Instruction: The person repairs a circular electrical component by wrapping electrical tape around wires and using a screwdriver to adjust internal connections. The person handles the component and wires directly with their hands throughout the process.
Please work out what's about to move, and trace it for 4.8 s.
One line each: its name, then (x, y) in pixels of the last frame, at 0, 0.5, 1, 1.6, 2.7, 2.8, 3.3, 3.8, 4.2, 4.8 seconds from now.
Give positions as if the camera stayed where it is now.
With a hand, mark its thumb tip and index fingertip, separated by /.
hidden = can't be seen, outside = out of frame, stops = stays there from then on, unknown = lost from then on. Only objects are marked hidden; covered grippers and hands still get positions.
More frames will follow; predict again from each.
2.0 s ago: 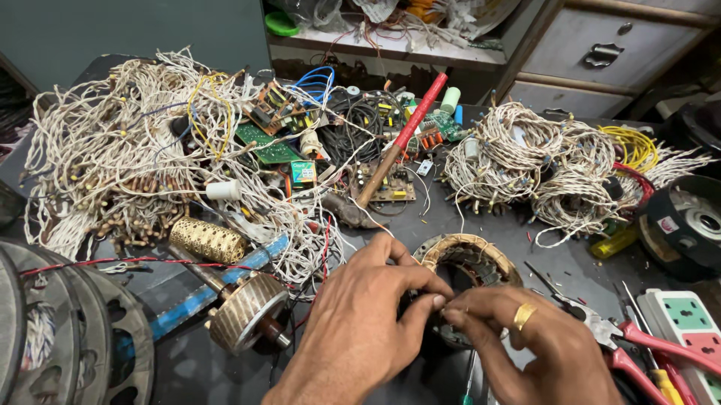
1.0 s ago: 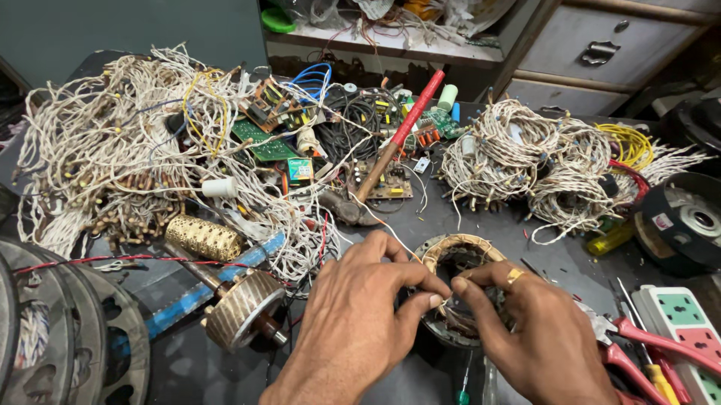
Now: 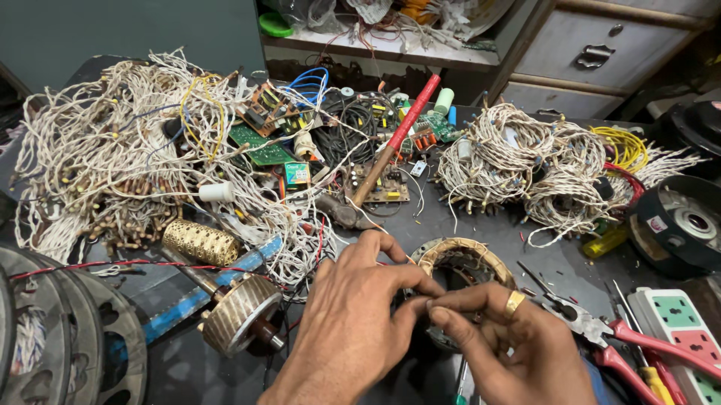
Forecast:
left hand: (422, 309)/(430, 294) (424, 311)/(428, 296) (440, 313)/(428, 296) (440, 305)/(428, 291) (437, 318)/(438, 301) (436, 321)/(436, 301) (432, 327)/(436, 301) (428, 305)/(429, 291) (430, 317)/(430, 298) (435, 325)/(412, 309)
right hand: (446, 320)/(447, 307) (470, 300)/(465, 288) (477, 278)/(469, 267) (451, 349)/(450, 322) (456, 304)/(456, 297) (455, 304)/(453, 297) (450, 297)/(448, 288) (423, 346)/(423, 330) (422, 350)/(421, 332) (457, 338)/(459, 310)

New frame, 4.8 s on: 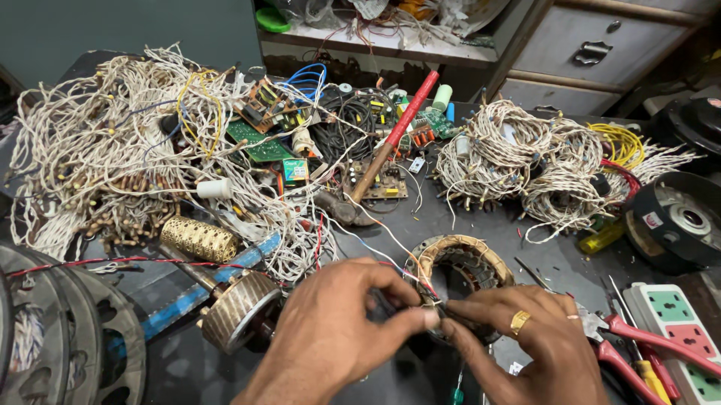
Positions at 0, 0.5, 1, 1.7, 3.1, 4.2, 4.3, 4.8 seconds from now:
round motor stator with lead wires: (458, 287) (454, 289) (453, 293) (445, 289) stops
left hand: (428, 323)/(406, 308) (410, 321)/(401, 310) (424, 348)/(418, 337) (425, 327)/(429, 306) (419, 327)/(426, 304) (447, 350)/(448, 325) stops
right hand: (450, 336)/(452, 308) (444, 336)/(448, 299) (440, 345)/(438, 310) (441, 351)/(439, 338) (471, 353)/(471, 353) (469, 357)/(468, 346) (470, 356)/(468, 344) (479, 354)/(474, 338)

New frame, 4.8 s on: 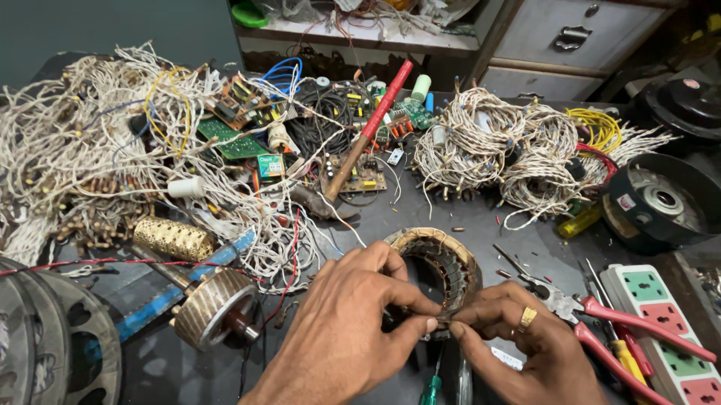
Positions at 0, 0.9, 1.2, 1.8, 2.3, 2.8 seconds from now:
left hand: (428, 331)/(430, 311) (430, 331)/(430, 311) (429, 338)/(432, 315) (438, 340)/(439, 310) (445, 340)/(448, 318) (450, 341)/(445, 318)
right hand: (464, 339)/(458, 324) (450, 338)/(447, 303) (449, 336)/(447, 307) (461, 339)/(456, 305) (461, 339)/(461, 314) (466, 341)/(465, 318)

